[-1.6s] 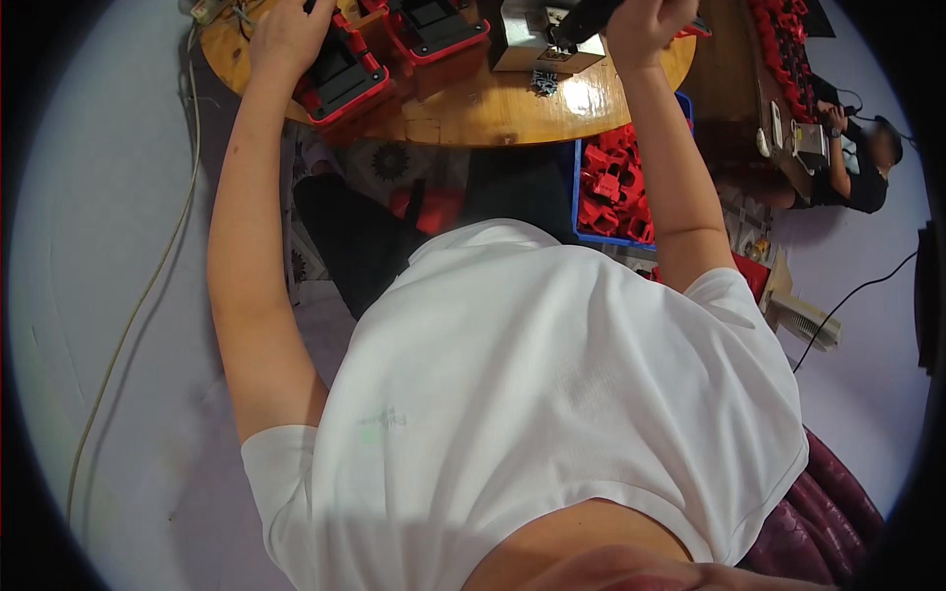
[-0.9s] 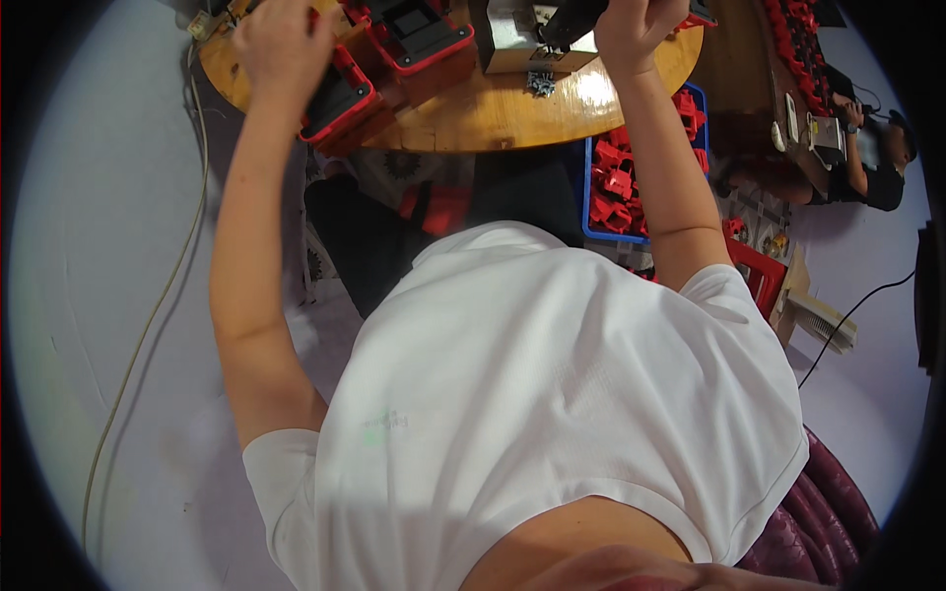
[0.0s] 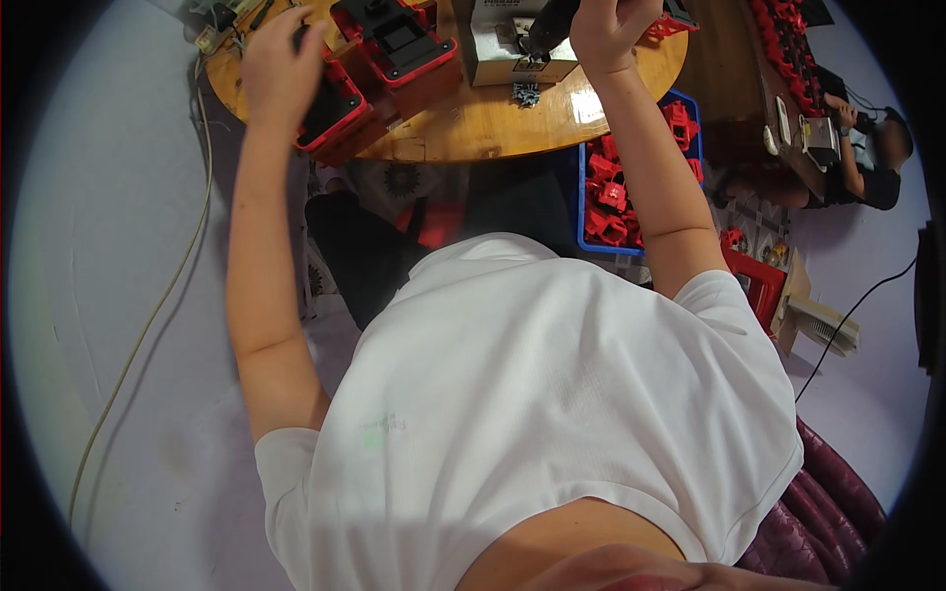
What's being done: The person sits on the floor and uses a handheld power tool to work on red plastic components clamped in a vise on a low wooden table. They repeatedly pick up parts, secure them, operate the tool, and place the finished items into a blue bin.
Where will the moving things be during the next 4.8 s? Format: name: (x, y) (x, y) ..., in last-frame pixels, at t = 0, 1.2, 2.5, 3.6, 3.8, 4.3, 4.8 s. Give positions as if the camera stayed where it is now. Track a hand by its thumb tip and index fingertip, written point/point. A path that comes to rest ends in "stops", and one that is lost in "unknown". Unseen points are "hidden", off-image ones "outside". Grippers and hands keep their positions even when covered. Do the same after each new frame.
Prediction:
black electric screwdriver: (556, 22) (230, 132) (556, 16) outside outside outside (535, 1)
left hand: (324, 22)/(311, 7) (302, 22)/(301, 7) (299, 37)/(294, 28) (348, 34)/(342, 9) (348, 35)/(343, 10) (341, 36)/(333, 13) (344, 27)/(328, 0)
right hand: outside (189, 107)/(189, 22) outside outside outside outside outside

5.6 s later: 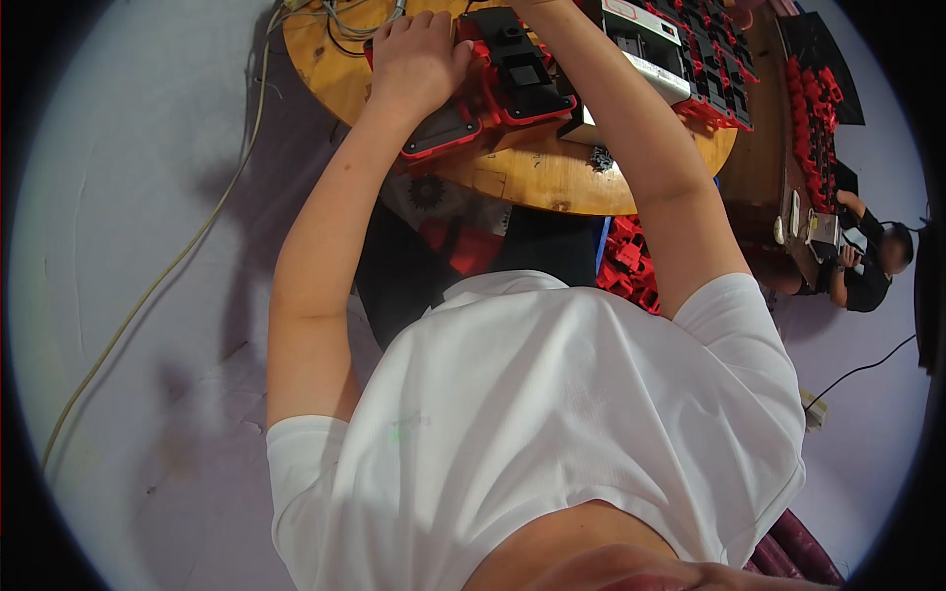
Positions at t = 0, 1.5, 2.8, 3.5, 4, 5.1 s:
black electric screwdriver: hidden hidden outside (683, 94) (685, 113) outside
red and black plastic toy car body: (435, 112) (427, 94) (433, 98) (415, 92) (415, 91) (432, 100)
left hand: (465, 44)/(444, 15) (445, 51)/(394, 17) (445, 56)/(393, 23) (430, 48)/(384, 19) (430, 46)/(385, 19) (442, 54)/(392, 22)
right hand: outside outside outside (757, 38)/(764, 27) (713, 75)/(726, 72) outside

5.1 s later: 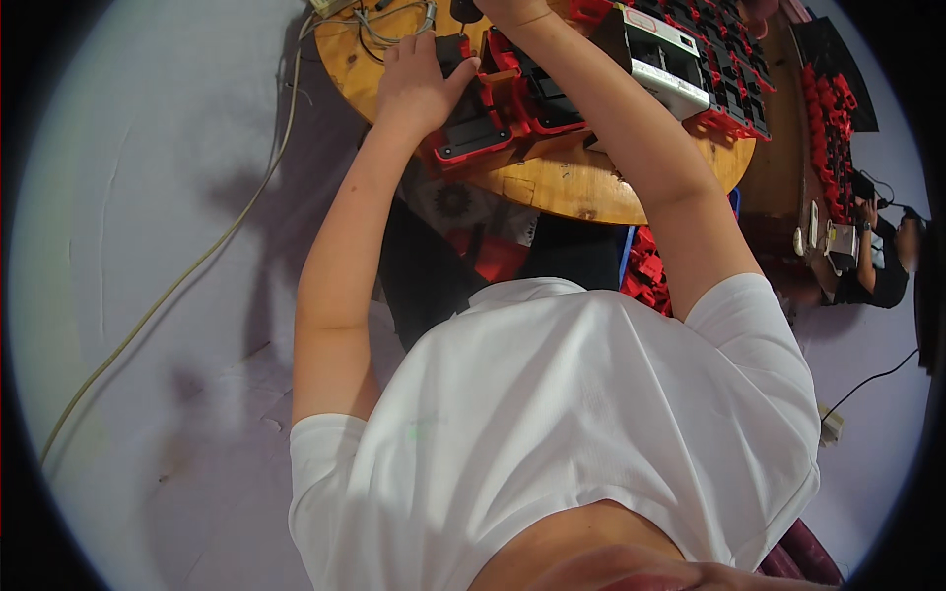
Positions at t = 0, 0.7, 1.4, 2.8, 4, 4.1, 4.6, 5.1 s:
black electric screwdriver: (466, 9) (684, 109) (676, 109) (401, 15) (697, 108) (656, 113) (553, 68) (537, 60)
red and black plastic toy car body: (464, 109) (453, 106) (449, 102) (466, 105) (450, 86) (453, 84) (476, 70) hidden
red and black plastic toy car body: (544, 92) (544, 92) (544, 92) (544, 92) (566, 66) (479, 114) (509, 200) (470, 98)
left hand: (474, 66)/(425, 33) (466, 63)/(421, 33) (460, 70)/(414, 29) (484, 75)/(420, 57) outside (485, 5)/(491, 32) (516, 125)/(482, 110) (465, 46)/(476, 46)
right hand: outside (693, 56)/(719, 47) (696, 41)/(714, 38) outside outside outside (545, 97)/(554, 83) (518, 81)/(531, 64)

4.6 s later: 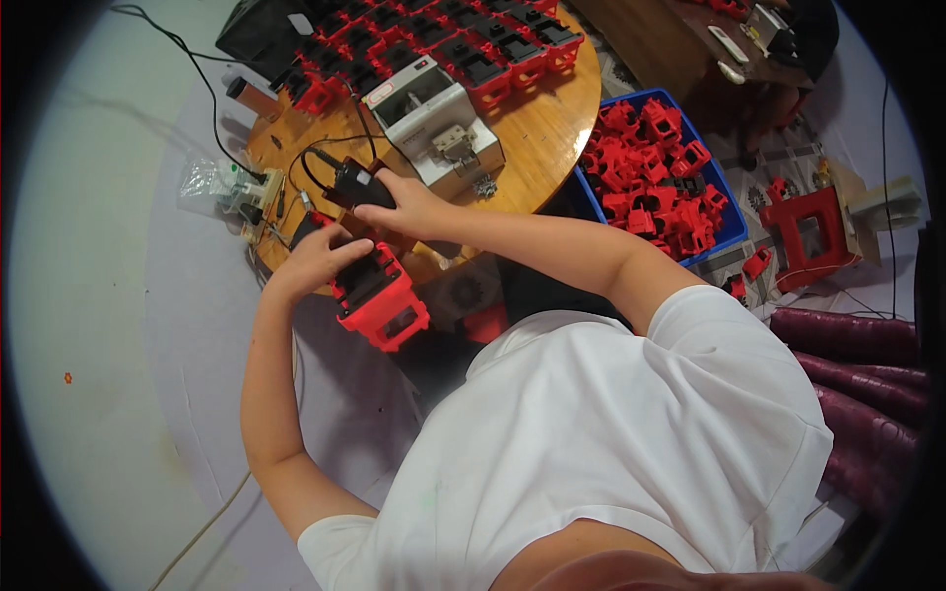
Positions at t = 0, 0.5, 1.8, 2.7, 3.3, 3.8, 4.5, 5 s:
black electric screwdriver: (359, 188) (358, 186) hidden hidden (381, 30) (451, 31) outside (526, 102)
red and black plastic toy car body: (315, 236) hidden (628, 126) (622, 118) (622, 118) (622, 118) hidden hidden
red and black plastic toy car body: (378, 295) (326, 253) (658, 206) (664, 210) hidden hidden hidden hidden
red and black plastic toy car body: (517, 53) (517, 53) (517, 53) (517, 53) (517, 53) (481, 64) (464, 155) (287, 216)
red and black plastic toy car body: (553, 35) (553, 35) (553, 35) (553, 35) (553, 35) (529, 49) (543, 184) (336, 161)
left hand: (366, 243)/(353, 246) (313, 219)/(328, 207) (654, 180)/(624, 191) (648, 202)/(636, 191) (534, 209)/(542, 207) (541, 61)/(513, 43) (525, 223)/(518, 174) (371, 186)/(338, 183)

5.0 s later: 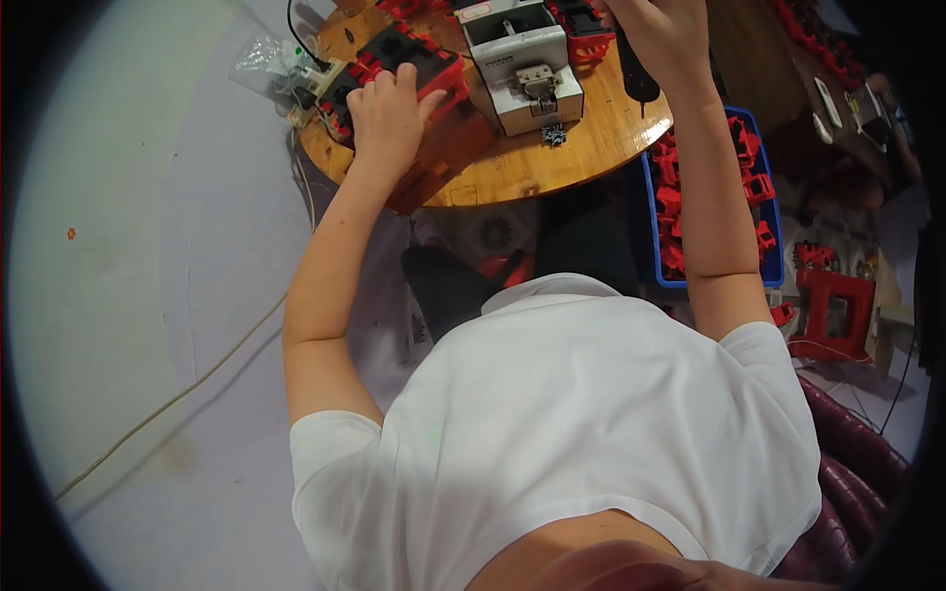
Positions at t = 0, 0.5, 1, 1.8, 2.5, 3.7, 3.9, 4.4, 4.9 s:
black electric screwdriver: (636, 62) (594, 62) (546, 55) (524, 67) (440, 77) (533, 49) (542, 10) (414, 58) (392, 82)
red and black plastic toy car body: (346, 103) (343, 128) (354, 131) (397, 169) (406, 164) (400, 173) (405, 169) (409, 166) (412, 164)
red and black plastic toy car body: (414, 62) (430, 103) (430, 99) (437, 107) stops
left hand: (443, 96)/(409, 83) (442, 130)/(403, 80) (451, 139)/(419, 87) (404, 100)/(387, 92) (406, 95)/(394, 86) (398, 99)/(392, 92) (405, 98)/(399, 89) stops
right hand: outside outside (542, 3)/outside outside (412, 5)/outside (516, 16)/outside (518, 18)/outside (391, 18)/outside (369, 47)/(381, 17)

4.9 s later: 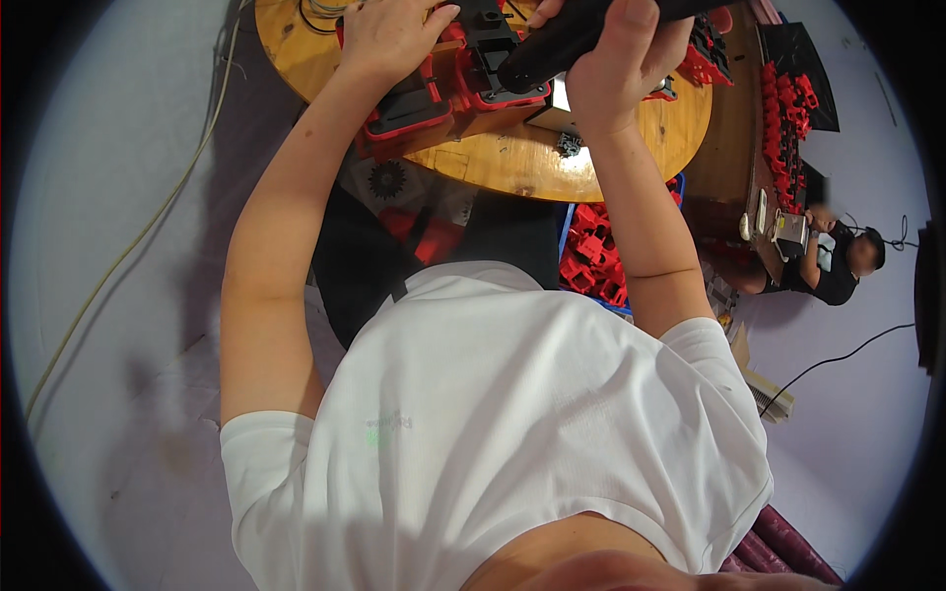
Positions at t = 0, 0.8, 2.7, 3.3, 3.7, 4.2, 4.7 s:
black electric screwdriver: (573, 33) (664, 92) (648, 102) (433, 87) (387, 92) (499, 97) (650, 106)
red and black plastic toy car body: (404, 98) (385, 98) (393, 93) (403, 100) (415, 106) (388, 93) (381, 91)
left hand: (449, 13)/outside (436, 15)/outside (447, 8)/outside (414, 10)/(393, 13) (418, 20)/(406, 5) (408, 12)/outside (403, 17)/outside
right hand: outside (708, 76)/(719, 52) (704, 75)/(720, 53) (591, 13)/outside (442, 13)/outside outside (752, 102)/(730, 67)

